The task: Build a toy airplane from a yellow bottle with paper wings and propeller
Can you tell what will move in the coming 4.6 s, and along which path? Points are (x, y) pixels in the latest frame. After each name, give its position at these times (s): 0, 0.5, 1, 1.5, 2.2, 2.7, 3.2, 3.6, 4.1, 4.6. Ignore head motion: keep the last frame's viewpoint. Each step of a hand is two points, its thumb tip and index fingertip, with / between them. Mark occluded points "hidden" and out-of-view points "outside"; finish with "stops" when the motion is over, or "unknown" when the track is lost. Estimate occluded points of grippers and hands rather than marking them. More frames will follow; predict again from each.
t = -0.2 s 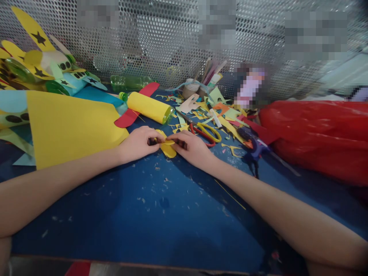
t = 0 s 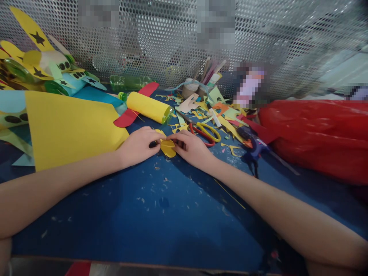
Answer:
right hand: (176, 146)/(166, 142) (169, 146)/(172, 146) (171, 146)/(170, 145) (172, 147)/(167, 146) (173, 147)/(167, 149) (171, 143)/(173, 145) stops

